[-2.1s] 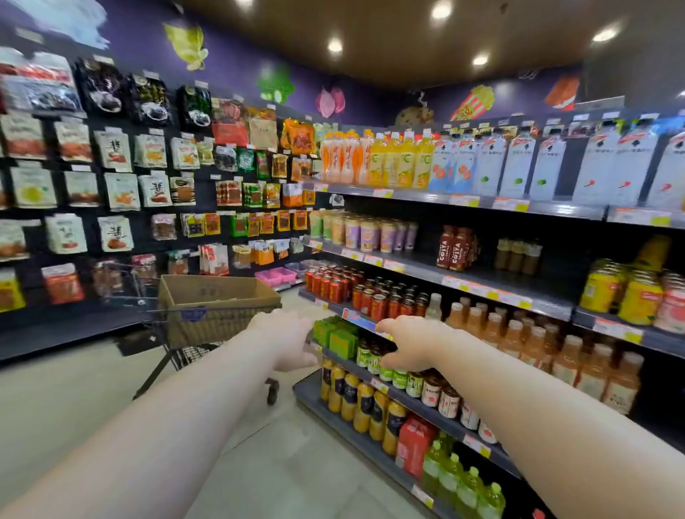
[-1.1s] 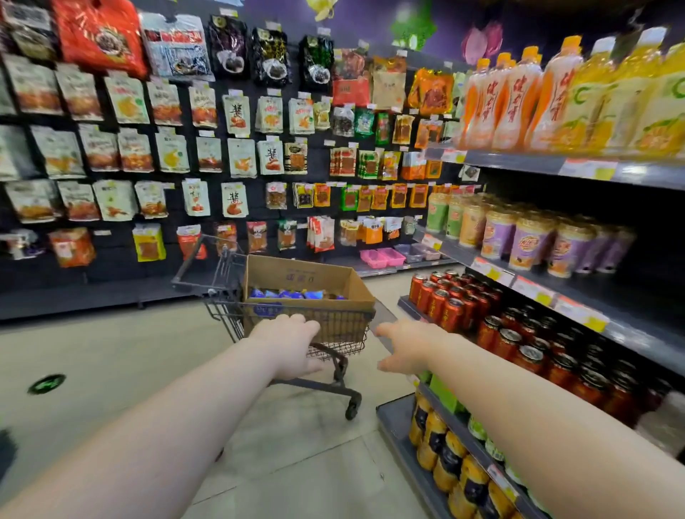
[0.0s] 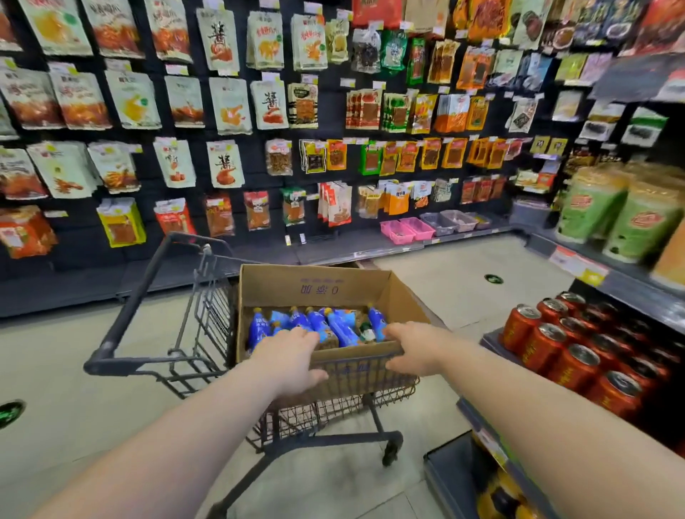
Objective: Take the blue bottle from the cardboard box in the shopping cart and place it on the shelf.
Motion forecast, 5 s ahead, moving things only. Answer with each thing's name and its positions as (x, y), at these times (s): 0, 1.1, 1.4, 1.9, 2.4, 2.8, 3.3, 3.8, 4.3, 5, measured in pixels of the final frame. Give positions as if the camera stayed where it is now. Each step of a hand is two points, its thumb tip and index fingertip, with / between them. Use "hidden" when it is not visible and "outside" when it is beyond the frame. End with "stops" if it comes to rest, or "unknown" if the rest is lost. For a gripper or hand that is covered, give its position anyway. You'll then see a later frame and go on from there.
blue iced coffee bottle with yellow cap: (302, 325) (302, 325) (302, 325) (302, 325) (303, 332) (306, 328) (308, 293) (355, 276) (441, 311) outside
blue iced coffee bottle with yellow cap: (342, 331) (342, 331) (342, 331) (342, 331) (346, 334) (348, 329) (351, 289) (393, 281) (486, 333) outside
left hand: (330, 369)/(319, 333) (295, 316)/(286, 308) (304, 317)/(295, 312) (310, 321)/(296, 323) (315, 323)/(296, 333) (317, 322)/(298, 327) (319, 290)/(302, 289) (367, 277)/(353, 269) (459, 318)/(445, 298) outside
right hand: (383, 360)/(380, 328) (349, 316)/(353, 311) (354, 320)/(358, 319) (344, 328)/(352, 326) (337, 335)/(348, 336) (337, 332)/(351, 331) (340, 292)/(355, 291) (382, 282)/(402, 284) (468, 330)/(496, 334) outside

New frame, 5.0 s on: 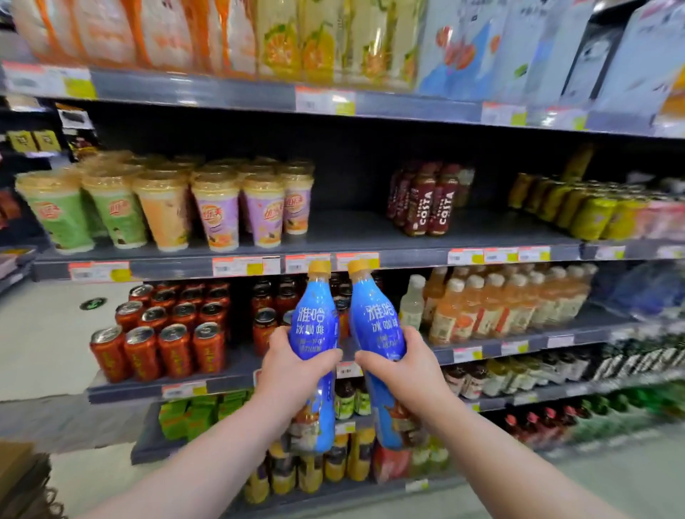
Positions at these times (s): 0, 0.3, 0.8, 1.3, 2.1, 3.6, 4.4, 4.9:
blue iced coffee bottle with yellow cap: (315, 358) (349, 313) (337, 219) (332, 200) (340, 183) (339, 177) stops
blue iced coffee bottle with yellow cap: (381, 356) (417, 320) (391, 214) (375, 187) (368, 184) (362, 178) stops
left hand: (346, 351)/(306, 332) (377, 305)/(343, 292) (355, 212)/(334, 201) (351, 192)/(330, 185) (355, 187)/(328, 175) (356, 214)/(343, 184) (353, 269)/(335, 242) (317, 370)/(286, 338)
right hand: (355, 354)/(379, 340) (391, 316)/(413, 306) (372, 207)/(389, 208) (357, 184)/(377, 182) (359, 208)/(369, 194) (360, 209)/(366, 187) (370, 264)/(372, 243) (339, 348)/(336, 316)

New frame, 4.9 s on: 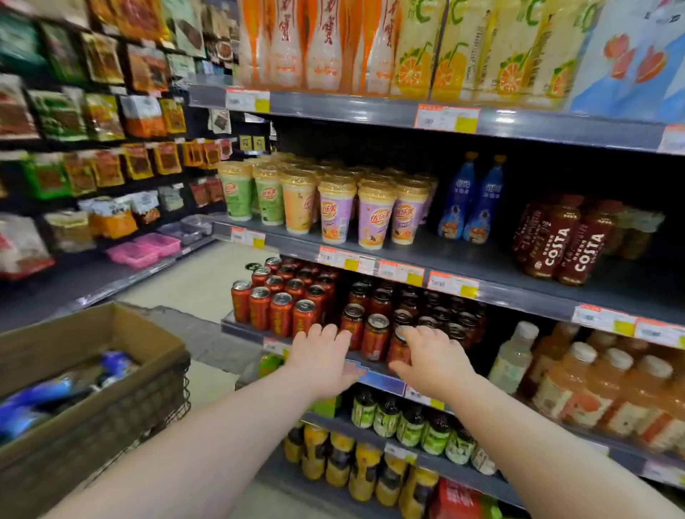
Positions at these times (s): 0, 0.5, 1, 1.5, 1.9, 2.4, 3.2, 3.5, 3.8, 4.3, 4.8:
blue iced coffee bottle with yellow cap: hidden (18, 422) (18, 422) (18, 422) (18, 422) (13, 422) (5, 420) (2, 392) outside (55, 325) (207, 346)
blue iced coffee bottle with yellow cap: hidden (45, 393) (45, 393) (45, 393) (45, 393) (38, 398) (66, 392) (65, 368) (55, 341) (106, 325) (248, 359)
left hand: (362, 369)/(347, 330) (134, 370)/(123, 336) outside outside outside (27, 410)/outside (22, 403)/outside (23, 373)/outside (11, 352)/outside (68, 325)/(59, 311) (216, 348)/(217, 317)
right hand: (389, 356)/(399, 327) (180, 348)/(193, 321) outside/(18, 354) (16, 365)/(31, 350) (42, 363)/(51, 356) (23, 397)/(40, 386) (51, 394)/(64, 383) (48, 374)/(65, 357) (32, 350)/(56, 331) (80, 331)/(110, 308) (222, 361)/(246, 335)

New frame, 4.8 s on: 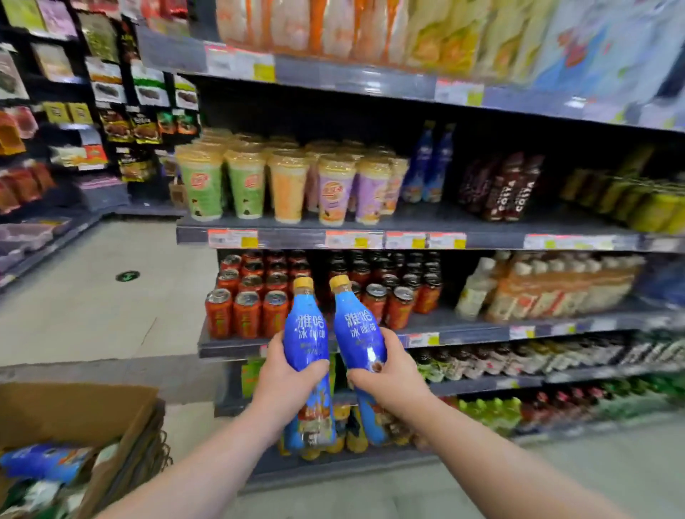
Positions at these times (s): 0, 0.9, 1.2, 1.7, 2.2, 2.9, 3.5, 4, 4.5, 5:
blue iced coffee bottle with yellow cap: (308, 365) (539, 309) (504, 246) (448, 198) (448, 174) (437, 170) stops
blue iced coffee bottle with yellow cap: (366, 360) (594, 318) (551, 251) (484, 188) (458, 176) (456, 174) (450, 171) stops
left hand: (327, 362)/(302, 331) (549, 310)/(524, 281) (519, 246)/(493, 224) (458, 198)/(440, 183) (456, 180)/(439, 158) (444, 196)/(422, 170) (433, 193)/(417, 171) (441, 202)/(420, 180) (471, 228)/(453, 206) (477, 304)/(445, 281)
right hand: (350, 372)/(361, 337) (579, 323)/(589, 291) (536, 254)/(547, 231) (473, 191)/(485, 179) (447, 186)/(460, 171) (447, 193)/(457, 172) (439, 191)/(452, 171) (450, 197)/(461, 169) (474, 226)/(475, 212) (488, 300)/(480, 279)

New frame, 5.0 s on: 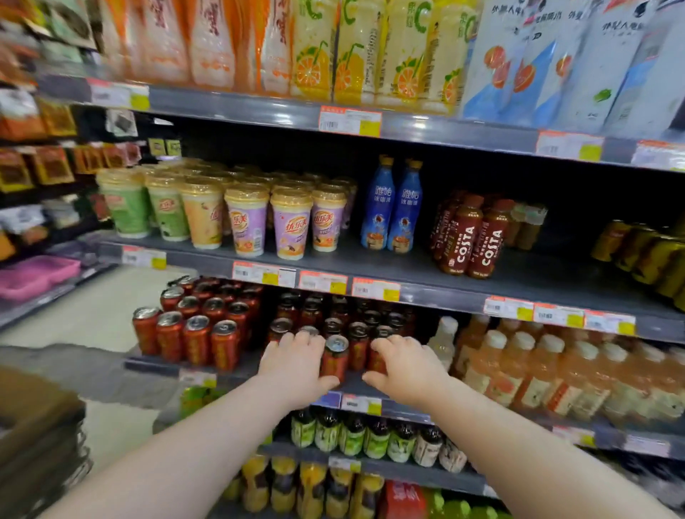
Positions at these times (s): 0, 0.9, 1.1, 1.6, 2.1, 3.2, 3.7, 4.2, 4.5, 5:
left hand: (341, 376)/(321, 339) outside outside outside outside outside outside outside outside outside
right hand: (361, 372)/(372, 343) outside outside outside outside outside outside outside outside outside

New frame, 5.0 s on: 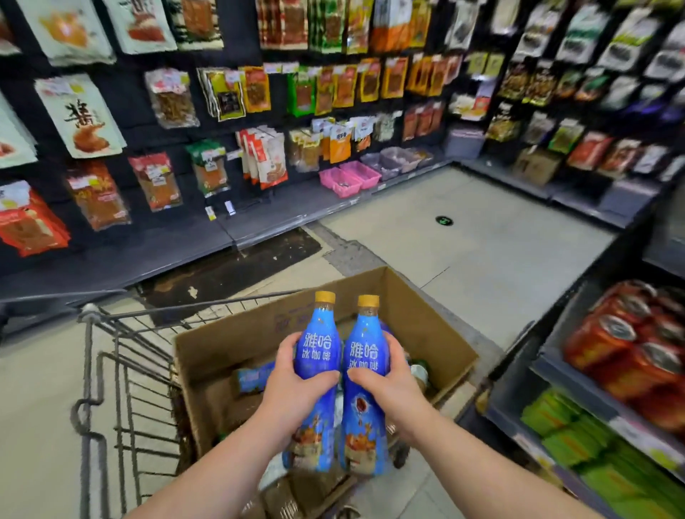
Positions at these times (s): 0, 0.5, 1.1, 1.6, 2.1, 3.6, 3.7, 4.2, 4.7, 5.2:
blue iced coffee bottle with yellow cap: (316, 381) (531, 488) hidden hidden hidden outside outside outside hidden hidden
blue iced coffee bottle with yellow cap: (365, 385) outside hidden hidden hidden hidden hidden outside hidden hidden
left hand: (343, 376)/(312, 336) (584, 505)/(539, 415) unknown
right hand: (348, 376)/(364, 339) outside/(647, 466) unknown

